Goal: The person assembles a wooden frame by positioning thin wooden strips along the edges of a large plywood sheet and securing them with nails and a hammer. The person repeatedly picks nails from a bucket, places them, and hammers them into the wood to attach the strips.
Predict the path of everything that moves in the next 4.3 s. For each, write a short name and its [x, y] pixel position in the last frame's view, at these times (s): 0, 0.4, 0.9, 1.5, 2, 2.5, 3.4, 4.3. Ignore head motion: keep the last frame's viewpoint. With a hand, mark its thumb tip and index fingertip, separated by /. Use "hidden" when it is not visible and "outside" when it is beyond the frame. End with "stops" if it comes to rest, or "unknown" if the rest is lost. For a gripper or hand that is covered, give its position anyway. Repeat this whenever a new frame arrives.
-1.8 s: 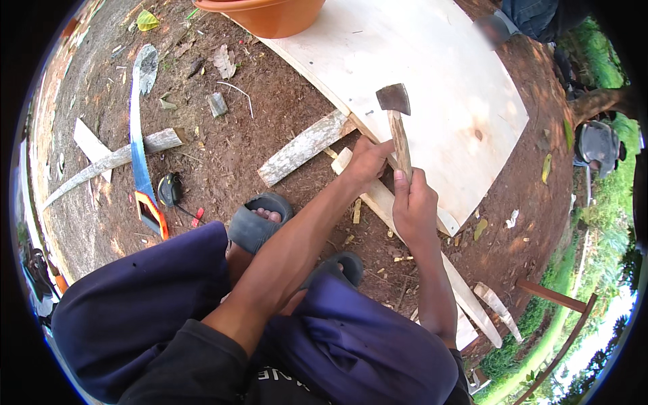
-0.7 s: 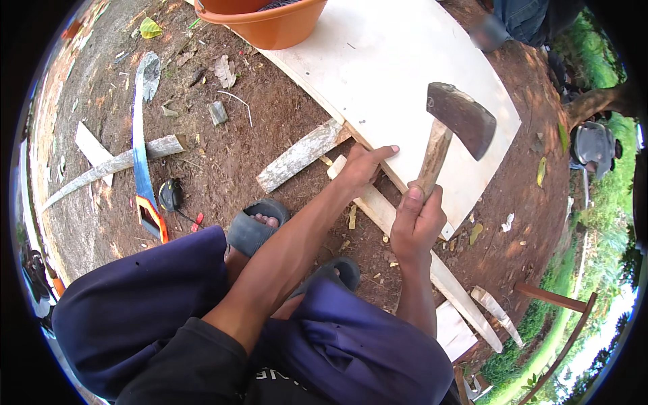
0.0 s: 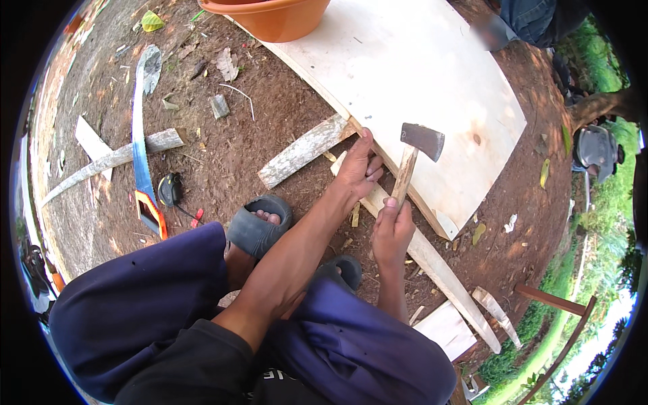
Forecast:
hatchet with wooden handle: [407, 170] [394, 171] [574, 258] [498, 213] [367, 173] [313, 205] [332, 222] [332, 222]
long pale wooden strip: [425, 255] [425, 255] [425, 255] [425, 255] [425, 255] [425, 255] [425, 255] [467, 286]
large plywood sheet: [410, 76] [410, 76] [410, 76] [410, 76] [410, 76] [410, 76] [397, 71] [435, 96]
left hand: [362, 126]/[377, 141] [361, 130]/[370, 149] [346, 64]/[339, 61] [347, 63]/[341, 59] [328, 55]/[327, 50] [256, 83]/[247, 81] [393, 136]/[385, 145] [388, 132]/[381, 135]
right hand: [389, 201]/[382, 212] [381, 199]/[375, 207] [512, 255]/[484, 213] [454, 225]/[441, 209] [389, 197]/[391, 191] [336, 231]/[346, 222] [465, 204]/[453, 203] [407, 258]/[434, 246]

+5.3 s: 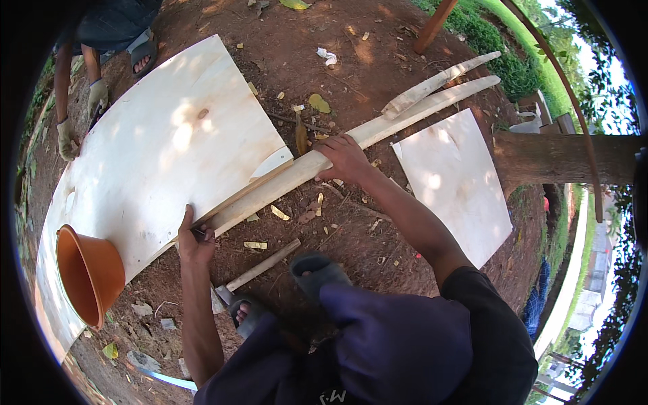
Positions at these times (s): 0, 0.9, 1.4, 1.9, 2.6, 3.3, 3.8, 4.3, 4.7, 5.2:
long pale wooden strip: [359, 139] [457, 190] [464, 165] stops
weathered grey wooden strip: [441, 80] [441, 80] [453, 93] [443, 146] [352, 133] [343, 134] [338, 130] [333, 133] [333, 133] [353, 124]
large plywood sheet: [147, 167] [155, 155] [152, 151] [151, 156] [148, 168] [151, 168] [153, 170] [151, 176] [151, 175] [150, 168]
left hand: [191, 201]/[197, 207] [189, 200]/[198, 206] [186, 199]/[200, 208] [187, 200]/[197, 208] [183, 200]/[190, 207] [190, 201]/[198, 210] [180, 209]/[190, 209] stops
right hand: [322, 177]/[320, 145] [447, 201]/[440, 177] [418, 118]/[426, 125] [393, 224]/[402, 217] [348, 183]/[362, 149] [360, 140]/[354, 108] [337, 144]/[338, 112] [294, 134]/[287, 138] [295, 135]/[285, 139] [363, 134]/[360, 97]

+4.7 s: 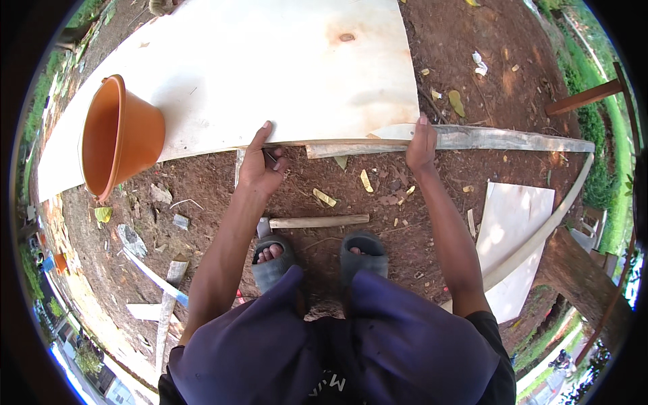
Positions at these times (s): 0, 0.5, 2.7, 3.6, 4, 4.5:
weathered grey wooden strip: [456, 138] [468, 138] [452, 157] [458, 172] stops
small metal nail: [270, 156] [270, 153] [276, 158] [301, 197] [323, 203] [330, 137]
left hand: [268, 124]/[271, 126] [265, 120]/[270, 127] [279, 130]/[280, 131] [291, 183]/[307, 167] [318, 197]/[323, 185] [334, 142]/[335, 140]
right hand: [419, 116]/[404, 113] [469, 150]/[484, 116] [472, 174]/[482, 148] [315, 218]/[314, 212] [327, 209]/[327, 210] [329, 226]/[328, 212]

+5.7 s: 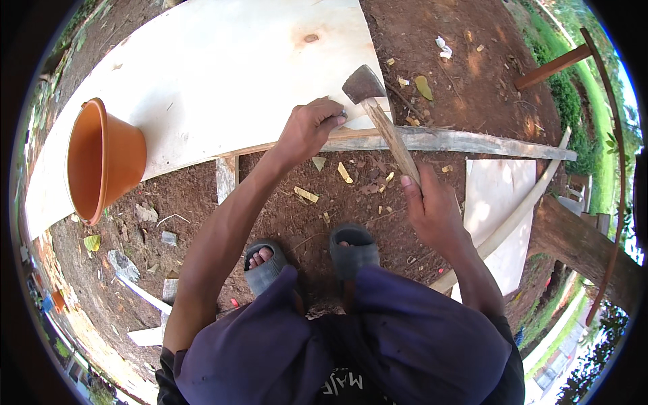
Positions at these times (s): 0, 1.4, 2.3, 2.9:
hatchet with wooden handle: [390, 137] [396, 147] [552, 170] [370, 165]
left hand: [341, 118]/[343, 112] [310, 138]/[305, 92] [315, 135]/[305, 91] [317, 133]/[307, 90]
right hand: [405, 179]/[410, 178] [408, 189]/[410, 188] [483, 179]/[461, 171] [423, 189]/[417, 190]

